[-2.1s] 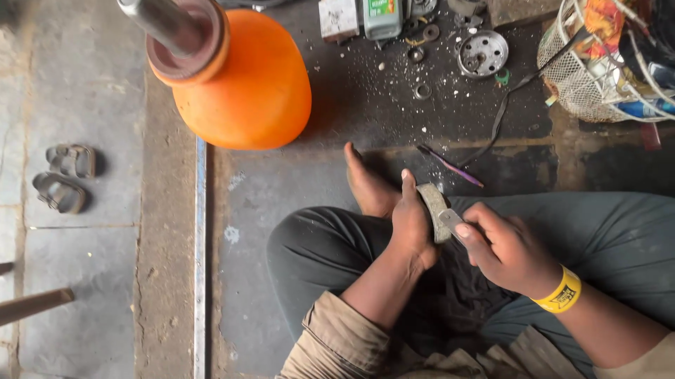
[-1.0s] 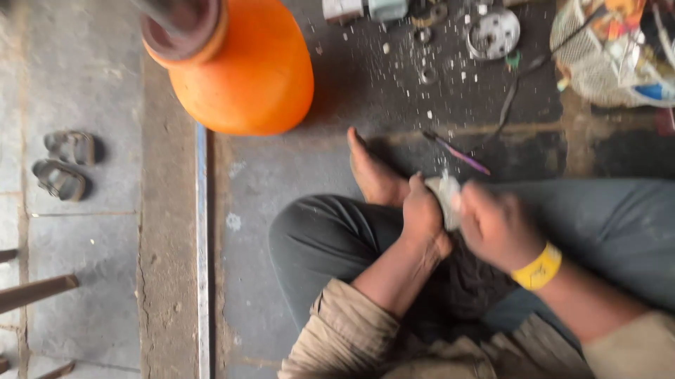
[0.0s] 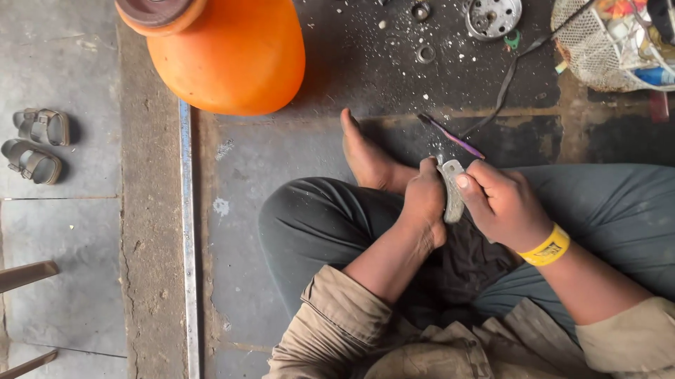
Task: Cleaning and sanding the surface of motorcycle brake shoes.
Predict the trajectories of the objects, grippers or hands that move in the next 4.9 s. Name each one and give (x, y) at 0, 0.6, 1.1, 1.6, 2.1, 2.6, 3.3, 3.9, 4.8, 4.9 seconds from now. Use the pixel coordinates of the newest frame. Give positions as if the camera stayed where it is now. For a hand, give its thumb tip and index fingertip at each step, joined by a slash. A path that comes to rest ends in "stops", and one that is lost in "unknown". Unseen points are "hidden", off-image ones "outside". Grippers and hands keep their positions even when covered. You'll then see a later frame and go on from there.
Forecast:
curved brake shoe: (451, 197) (447, 196) (443, 195) (447, 223) (456, 198) (460, 200) (464, 206) (460, 206) (456, 209) (456, 218)
flat metal file blade: (454, 175) (455, 176) (462, 184) (496, 206) (470, 192) (474, 172) (467, 173) (473, 175) (462, 168) (465, 181)
left hand: (429, 160)/(457, 172) (427, 168)/(453, 171) (427, 159)/(454, 162) (422, 171)/(436, 213) (440, 152)/(454, 184) (446, 160)/(451, 193) (445, 157)/(462, 181) (446, 153)/(459, 176) (448, 181)/(452, 180) (449, 183)/(451, 173)
right hand: (459, 181)/(470, 190) (459, 186)/(476, 196) (468, 187)/(480, 197) (507, 184)/(512, 202) (477, 198)/(493, 211) (482, 176)/(494, 191) (475, 178)/(483, 188) (478, 172)/(487, 184) (471, 179)/(482, 190) (476, 181)/(485, 188)

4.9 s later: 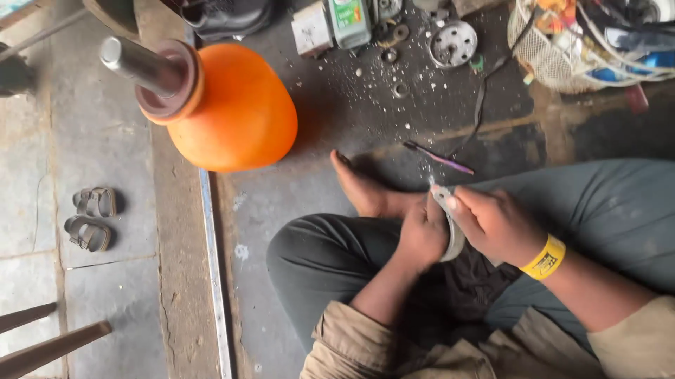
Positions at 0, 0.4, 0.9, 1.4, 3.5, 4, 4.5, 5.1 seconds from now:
curved brake shoe: (454, 234) (459, 234) (455, 233) (446, 231) hidden hidden hidden (462, 210)
flat metal file blade: (443, 199) (440, 184) (439, 186) (435, 196) hidden hidden hidden (487, 220)
left hand: (439, 201)/(442, 192) (443, 200)/(450, 208) (441, 198)/(449, 201) (432, 188)/(445, 201) unknown

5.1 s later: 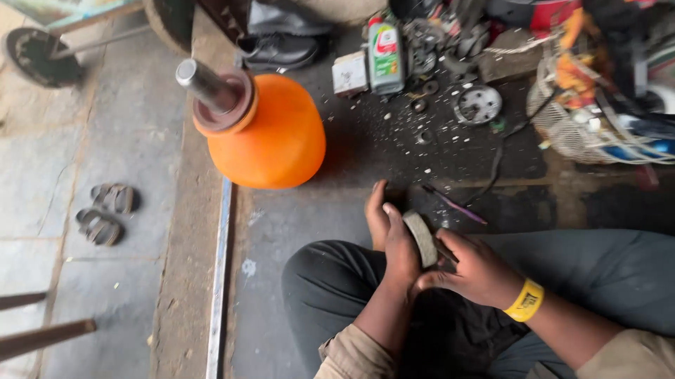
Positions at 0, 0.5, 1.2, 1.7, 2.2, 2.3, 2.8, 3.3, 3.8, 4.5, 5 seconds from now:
curved brake shoe: (422, 238) (416, 233) (422, 238) (432, 246) (443, 251) (435, 253) (429, 252) (443, 341) (396, 248) (384, 261) (370, 282)
flat metal file blade: (446, 253) (460, 239) (443, 237) (430, 235) (435, 221) (431, 237) (423, 237) (453, 216) (421, 281) (469, 347) (461, 360)
left hand: (386, 202)/(381, 182) (384, 202)/(404, 205) (390, 201)/(378, 183) (410, 215)/(437, 240) (418, 224)/(441, 243) (411, 220)/(434, 238) (402, 215)/(433, 235) (407, 288)/(416, 284) (367, 214)/(384, 188) (351, 230)/(380, 243) (329, 245)/(364, 266)
right hand: (424, 282)/(433, 247) (468, 232)/(452, 230) (448, 247)/(454, 247) (438, 243)/(453, 250) (440, 234)/(454, 245) (439, 242)/(454, 251) (431, 240)/(443, 246) (453, 211)/(456, 217) (440, 303)/(441, 291) (471, 373)/(466, 332) outside/(465, 347)

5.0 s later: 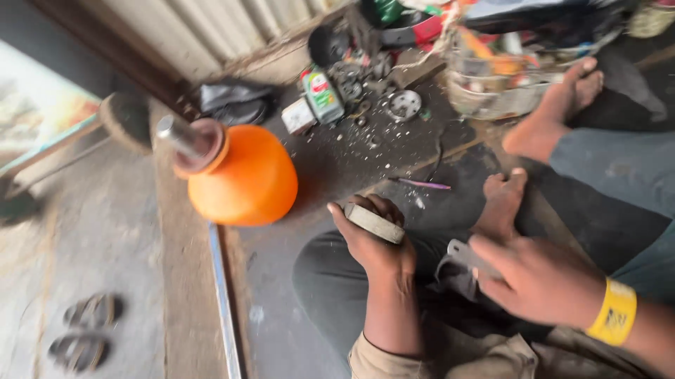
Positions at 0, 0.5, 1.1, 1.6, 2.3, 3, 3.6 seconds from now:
curved brake shoe: (374, 223) (401, 216) (406, 241) (390, 219) (393, 211) (420, 207) (409, 207)
flat metal file blade: (470, 258) (526, 237) (497, 215) (468, 241) (623, 163) (466, 209) (457, 213)
left hand: (332, 208)/(365, 210) (363, 198)/(391, 202) (371, 222)/(399, 221) (355, 195)/(385, 208) (361, 190)/(389, 201) (387, 187)/(417, 193) (380, 189)/(406, 195)
right hand: (477, 284)/(469, 247) (527, 258)/(519, 220) (490, 235)/(492, 204) (475, 258)/(467, 234) (595, 177)/(602, 174) (471, 211)/(467, 206) (464, 222)/(455, 206)

